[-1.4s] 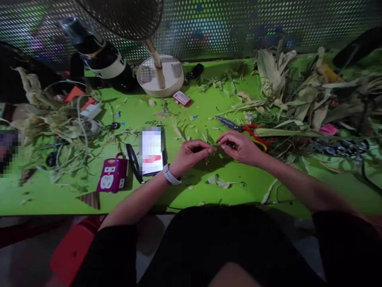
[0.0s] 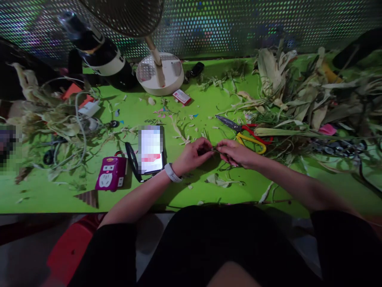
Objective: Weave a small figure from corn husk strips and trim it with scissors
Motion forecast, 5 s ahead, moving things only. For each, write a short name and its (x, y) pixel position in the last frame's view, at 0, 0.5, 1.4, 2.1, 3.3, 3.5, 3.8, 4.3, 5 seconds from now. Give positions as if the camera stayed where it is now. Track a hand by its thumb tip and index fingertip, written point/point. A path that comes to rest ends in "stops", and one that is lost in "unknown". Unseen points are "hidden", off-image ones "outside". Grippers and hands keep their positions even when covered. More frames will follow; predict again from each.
left hand: (215, 155)/(212, 151) (210, 149)/(207, 145) (210, 151)/(210, 142) (208, 152)/(211, 141) (209, 145)/(212, 143) (211, 150)/(212, 145) (210, 149)/(210, 148) (209, 149)/(208, 149) (208, 141)/(204, 145)
right hand: (216, 149)/(218, 150) (214, 153)/(213, 152) (213, 159)/(210, 159) (217, 151)/(213, 145) (217, 149)/(214, 148) (217, 149)/(214, 148) (214, 152)/(211, 152) (215, 153)/(213, 153) (216, 151)/(212, 148)

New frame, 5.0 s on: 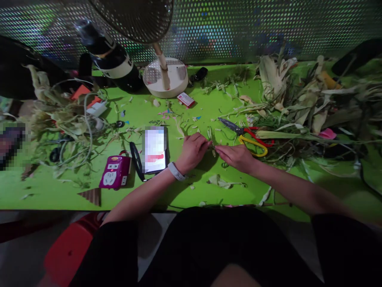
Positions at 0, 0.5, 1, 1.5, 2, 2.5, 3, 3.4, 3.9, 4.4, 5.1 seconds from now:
small woven corn husk figure: (212, 143) (208, 135) (223, 156) (219, 152) (216, 149) (223, 149) (221, 150) (221, 150) (215, 148) (206, 138) (204, 136)
left hand: (211, 142)/(206, 146) (203, 139)/(202, 142) (217, 154)/(214, 160) (218, 149)/(212, 158) (207, 135)/(206, 143) (217, 154)/(220, 150) (221, 150)/(218, 148) (219, 152)/(218, 148) (214, 152)/(209, 150) (208, 139)/(206, 138) (205, 134)/(202, 133)
right hand: (218, 152)/(214, 149) (227, 141)/(225, 143) (226, 137)/(229, 140) (222, 146)/(227, 148) (231, 144)/(232, 148) (235, 144)/(236, 146) (218, 147)/(223, 148) (222, 148)/(224, 150) (233, 145)/(239, 147) (263, 135)/(259, 128) (298, 115)/(300, 112)

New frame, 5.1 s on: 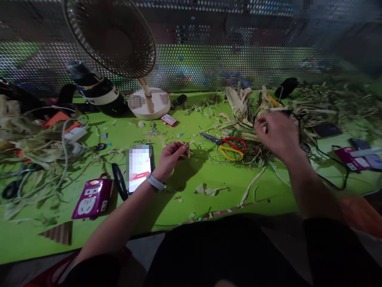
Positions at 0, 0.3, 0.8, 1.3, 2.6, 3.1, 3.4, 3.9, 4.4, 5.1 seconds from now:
small woven corn husk figure: (187, 149) (189, 149) (187, 147) (184, 144) (186, 145) (186, 145) (186, 145) (181, 143) (185, 147) (183, 145)
scissors with red and yellow handles: (221, 143) (221, 143) (227, 137) (219, 152) (218, 155) (218, 156) (218, 155) (218, 157) (221, 150) (220, 150)
left hand: (188, 147)/(186, 147) (188, 147)/(186, 148) (187, 146)/(186, 146) (183, 144)/(182, 143) (184, 146)/(186, 143) (184, 147)/(186, 143) (184, 147)/(186, 143) (180, 143)/(180, 141) (183, 147)/(181, 145) (184, 146)/(184, 144)
right hand: (256, 126)/(257, 124) (233, 152)/(230, 143) (227, 145)/(232, 141) (222, 164)/(223, 155) (220, 166)/(222, 159) (220, 168)/(222, 161) (220, 168)/(222, 162) (222, 169)/(224, 162) (224, 159)/(222, 158) (221, 162)/(222, 149)

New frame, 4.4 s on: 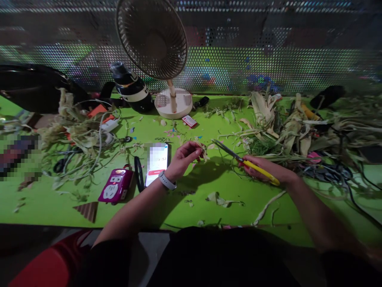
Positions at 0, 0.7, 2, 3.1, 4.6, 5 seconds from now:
scissors with red and yellow handles: (243, 161) (241, 160) (236, 161) (237, 165) stops
right hand: (243, 171)/(240, 169) (239, 173)/(241, 158) (235, 169)/(239, 160) (238, 179)/(241, 173) stops

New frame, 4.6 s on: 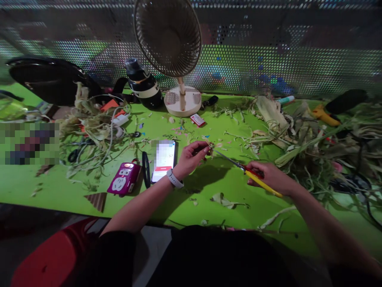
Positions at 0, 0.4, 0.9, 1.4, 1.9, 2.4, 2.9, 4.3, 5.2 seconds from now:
scissors with red and yellow handles: (245, 169) (245, 169) (242, 161) (241, 162) (243, 163) (243, 156) (241, 168) (246, 158) (244, 161)
left hand: (209, 150)/(210, 146) (210, 151)/(210, 148) (209, 147)/(207, 144) (212, 149)/(210, 146) (211, 149)/(210, 146) (214, 152)/(212, 148) (210, 149)/(207, 146) (215, 154)/(214, 148) (216, 156)/(214, 154)
right hand: (243, 182)/(248, 177) (244, 181)/(248, 178) (241, 173)/(246, 160) (240, 173)/(245, 160) (241, 172)/(247, 165) (244, 162)/(251, 157) (240, 179)/(247, 177) (240, 163)/(248, 165) (217, 158)/(217, 155)

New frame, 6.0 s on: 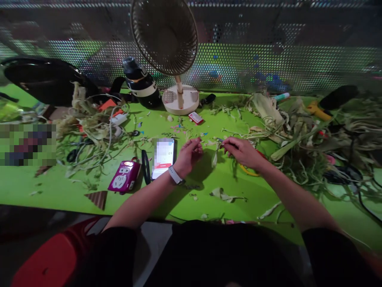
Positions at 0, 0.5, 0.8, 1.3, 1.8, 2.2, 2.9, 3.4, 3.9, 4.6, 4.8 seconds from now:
small woven corn husk figure: (215, 152) (213, 156) (213, 153) (204, 147) (201, 143) (204, 145) (203, 143) (207, 144) (202, 146) (205, 145) (205, 145)
scissors with red and yellow handles: (240, 154) (240, 154) (240, 154) (236, 152) (236, 153) (237, 153) (229, 163) (229, 163) (232, 160) (225, 168) (225, 168)
left hand: (201, 139)/(199, 142) (215, 151)/(217, 156) (215, 151)/(216, 153) (206, 142)/(207, 144) (203, 140)/(204, 140) (205, 143)/(205, 141) (206, 143)/(204, 142) (210, 148)/(208, 146) (206, 143)/(203, 142) (208, 147)/(203, 147) (209, 149)/(204, 148)
right hand: (223, 146)/(221, 150) (221, 149)/(217, 151) (229, 143)/(225, 144) (242, 168)/(244, 159) (244, 165)/(248, 158) (246, 165)/(249, 161) (236, 169)/(232, 175) (235, 167)/(232, 174) (241, 166)/(231, 172) (237, 175)/(230, 185) (236, 175)/(229, 184)

